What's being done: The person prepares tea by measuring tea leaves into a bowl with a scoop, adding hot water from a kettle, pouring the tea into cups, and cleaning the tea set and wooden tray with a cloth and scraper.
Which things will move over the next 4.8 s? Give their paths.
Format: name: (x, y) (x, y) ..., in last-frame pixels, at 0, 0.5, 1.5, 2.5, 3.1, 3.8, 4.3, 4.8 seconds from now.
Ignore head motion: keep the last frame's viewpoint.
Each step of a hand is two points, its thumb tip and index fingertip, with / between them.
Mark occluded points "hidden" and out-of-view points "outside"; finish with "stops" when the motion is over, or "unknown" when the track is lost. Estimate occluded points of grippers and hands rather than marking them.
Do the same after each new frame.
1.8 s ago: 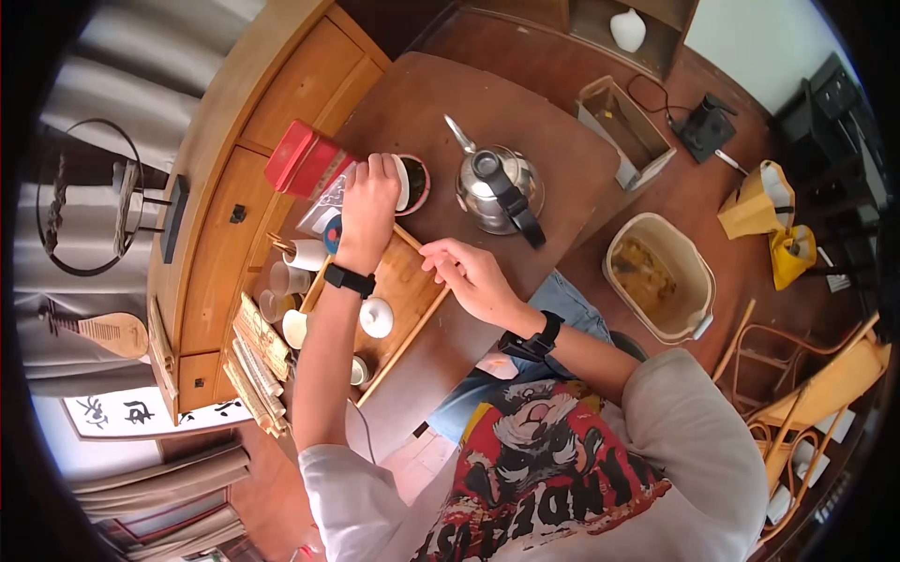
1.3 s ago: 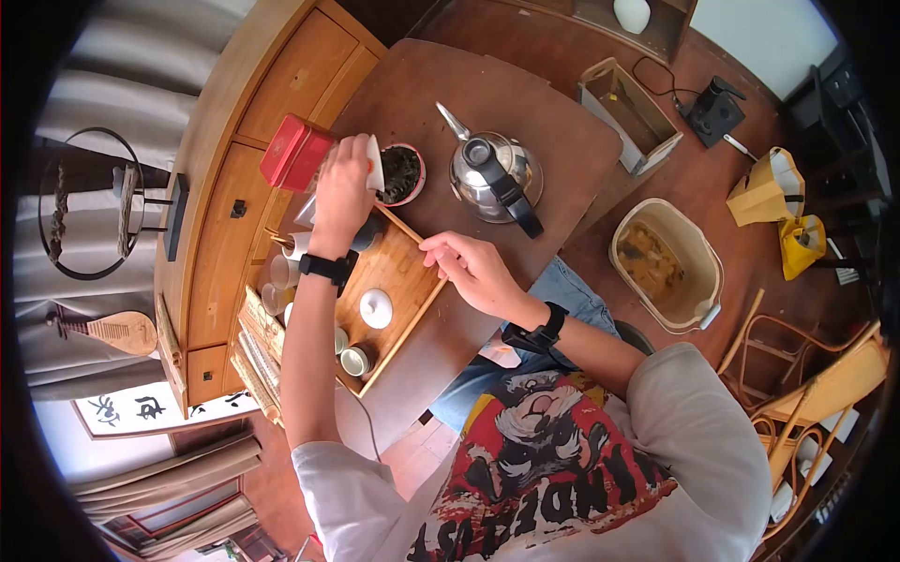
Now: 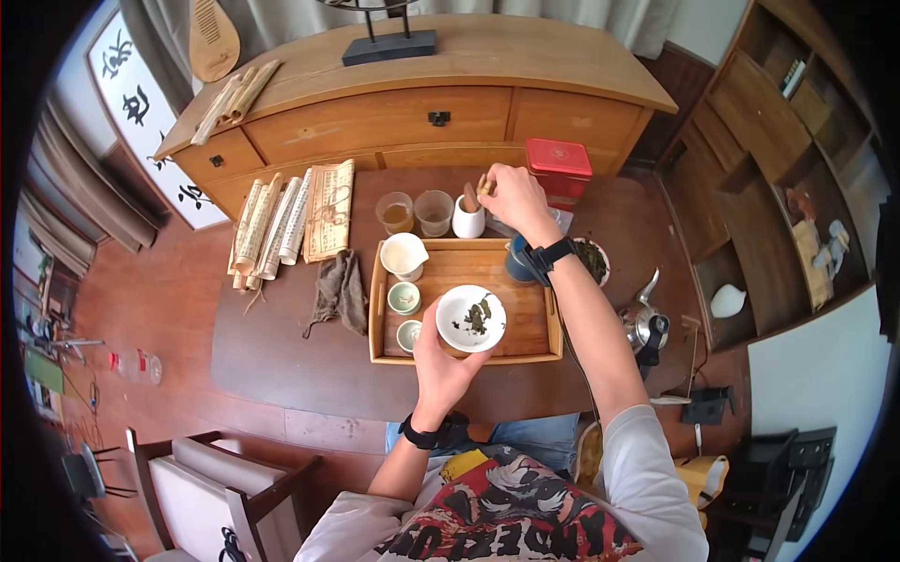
white porcelain gaiwan bowl: (471, 319) (456, 309) (543, 301) (568, 293) (553, 287) (584, 266) (590, 258) (588, 258)
light bamboo tea tongs: (484, 187) (509, 187) (594, 309) (618, 308) (602, 307) (619, 293) (619, 291) (628, 287)
left hand: (493, 343)/(454, 299) (475, 332)/(436, 289) (554, 322)/(528, 270) (573, 311)/(564, 266) (559, 306)/(549, 259) (578, 289)/(591, 240) (579, 277)/(601, 235) (580, 278)/(596, 236)
right hand: (487, 196)/(492, 186) (534, 164)/(538, 162) (596, 315)/(596, 307) (628, 307)/(620, 302) (613, 309)/(607, 303) (626, 299)/(624, 292) (626, 292)/(621, 287) (633, 289)/(630, 283)

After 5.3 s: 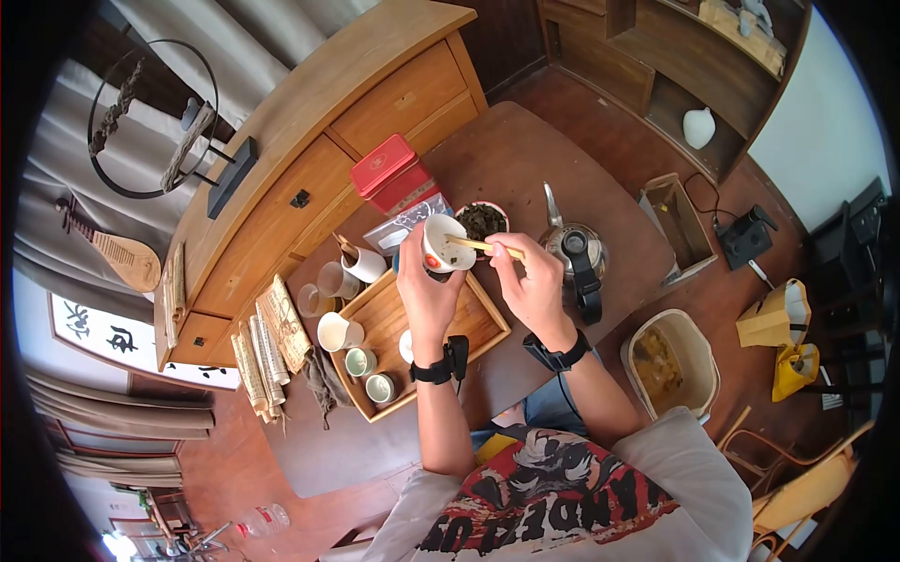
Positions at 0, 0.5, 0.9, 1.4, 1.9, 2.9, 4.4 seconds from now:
light bamboo tea tongs: (485, 246) (493, 245) (504, 238) (501, 237) (483, 259) (495, 243) (494, 233)
left hand: (464, 262)/(429, 222) (465, 264)/(431, 225) (465, 267)/(431, 229) (466, 265)/(428, 230) (464, 264)/(424, 232) (453, 263)/(413, 231) (459, 255)/(417, 226)
right hand: (498, 245)/(492, 237) (506, 241)/(499, 236) (516, 236)/(513, 230) (511, 236)/(508, 231) (493, 253)/(489, 248) (508, 238)/(502, 237) (511, 228)/(507, 223)

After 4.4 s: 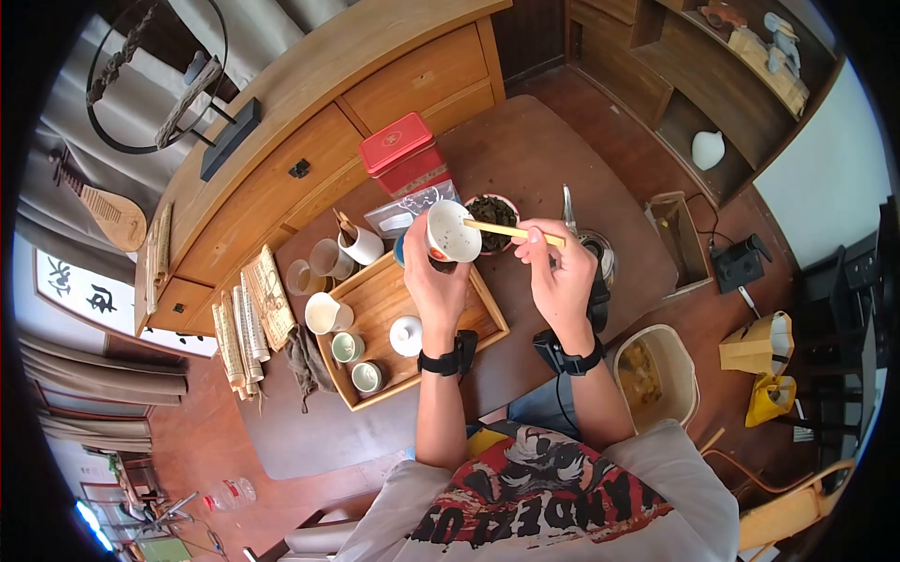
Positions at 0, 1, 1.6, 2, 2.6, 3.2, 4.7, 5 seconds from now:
white porcelain gaiwan bowl: (451, 232) (426, 253) (459, 308) stops
light bamboo tea tongs: (513, 232) (510, 237) (482, 264) (432, 296) (315, 384) (322, 384) hidden (348, 225)
left hand: (468, 249)/(429, 213) (450, 268)/(397, 238) (475, 331)/(430, 289) (473, 332)/(418, 293) (332, 386)/(336, 390) (323, 382)/(320, 373) (322, 382)/(331, 379) (328, 382)/(336, 379)
right hand: (532, 229)/(527, 223) (520, 257)/(511, 250) (493, 280)/(486, 265) (443, 315)/(432, 301) (322, 394)/(308, 388) (324, 395)/(313, 390) (351, 210)/(345, 200) (340, 186)/(339, 180)

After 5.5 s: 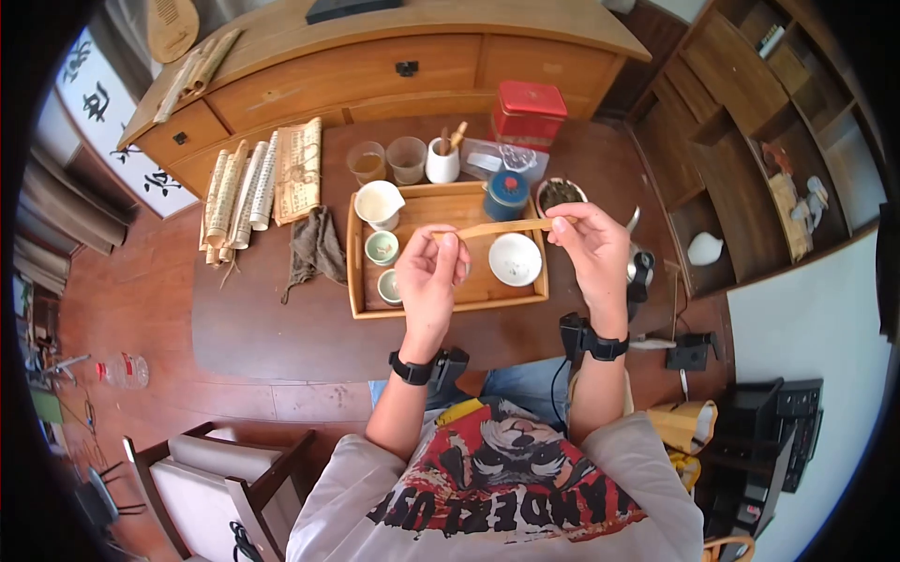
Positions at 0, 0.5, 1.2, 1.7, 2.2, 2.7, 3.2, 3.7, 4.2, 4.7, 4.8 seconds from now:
white porcelain gaiwan bowl: (515, 260) (515, 260) (528, 259) (549, 239) (597, 194) (583, 177) (581, 196) (572, 202) stops
wooden tea scraper spoon: (506, 226) (572, 264) (578, 279) (571, 278) (602, 250) (614, 259) (603, 240) (594, 244) (601, 235) stops
left hand: (456, 238)/(460, 228) (512, 295)/(487, 228) (536, 282)/(495, 211) (546, 259)/(539, 194) (576, 191)/(615, 174) (564, 183)/(600, 160) (579, 220)/(583, 166) (571, 218)/(571, 169) stops
right hand: (555, 220)/(549, 211) (581, 256)/(569, 253) (581, 276)/(573, 269) (570, 282)/(571, 270) (600, 251)/(605, 231) (613, 265)/(616, 249) (602, 248)/(605, 230) (590, 255)/(596, 233) (600, 244)/(603, 224) stops

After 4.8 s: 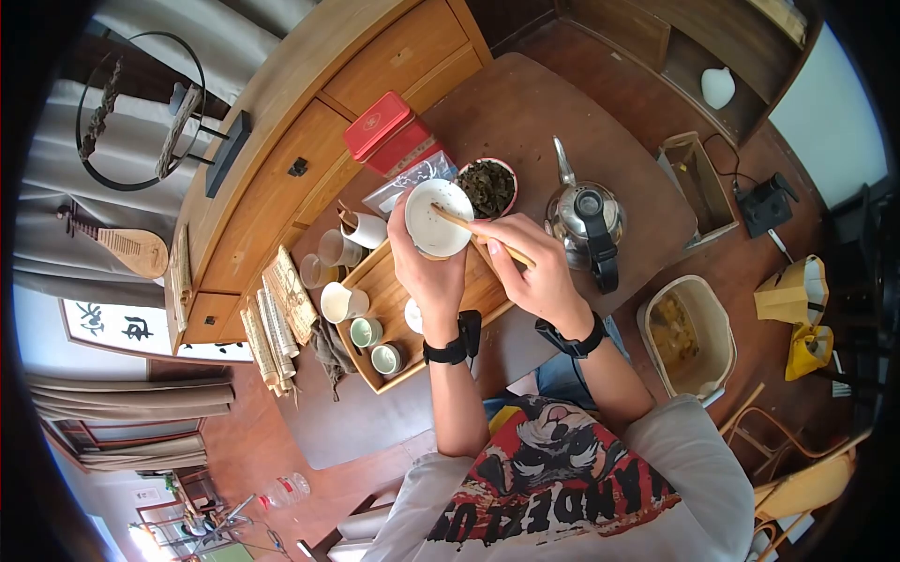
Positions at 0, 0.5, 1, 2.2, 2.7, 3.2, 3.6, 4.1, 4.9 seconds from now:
wooden tea scraper spoon: (482, 235) (472, 238) (477, 231) (507, 221) (485, 240) (484, 240) (510, 224) (512, 226) (496, 242)
right hand: (490, 244)/(473, 228) (484, 244)/(468, 226) (484, 237)/(469, 221) (513, 231)/(503, 213) (496, 245)/(481, 231) (492, 255)/(481, 236) (518, 236)/(507, 218) (517, 237)/(509, 219) (503, 254)/(492, 235)

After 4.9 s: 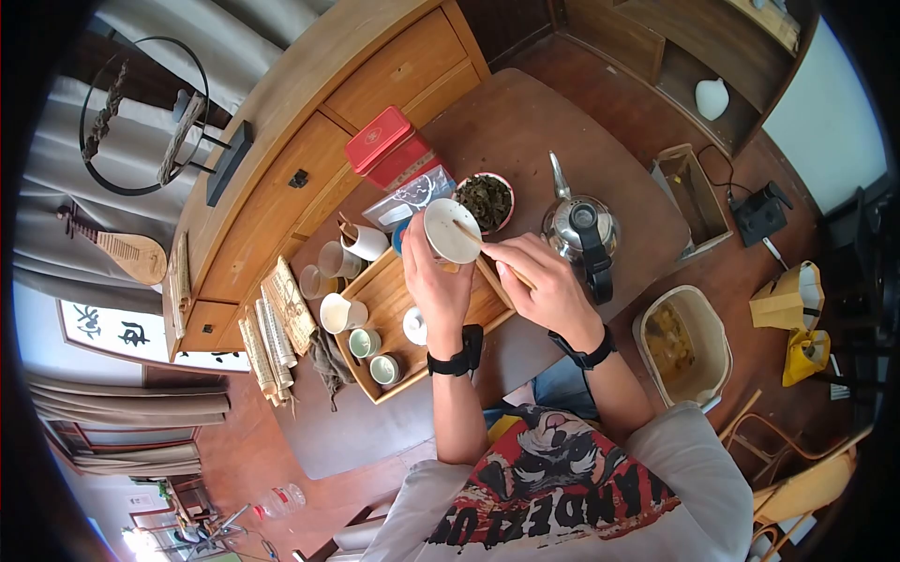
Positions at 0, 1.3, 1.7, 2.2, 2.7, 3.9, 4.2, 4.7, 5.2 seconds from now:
white porcelain gaiwan bowl: (451, 232) (455, 235) (451, 238) (438, 247) (433, 251) (430, 257) (438, 259) stops
wooden tea scraper spoon: (494, 254) (495, 254) (510, 239) (510, 246) (513, 257) (503, 265) (488, 286) (479, 279) (475, 279)
left hand: (470, 245)/(426, 210) (476, 248)/(431, 212) (471, 252)/(427, 214) (461, 260)/(409, 226) (457, 265)/(404, 232) (451, 274)/(400, 238) (460, 271)/(410, 236) stops
right hand: (500, 265)/(490, 247) (504, 268)/(490, 248) (517, 250)/(505, 233) (513, 251)/(508, 240) (519, 256)/(510, 246) (513, 284)/(504, 272) (499, 286)/(494, 276) (477, 287)/(467, 271) (474, 288)/(463, 272)

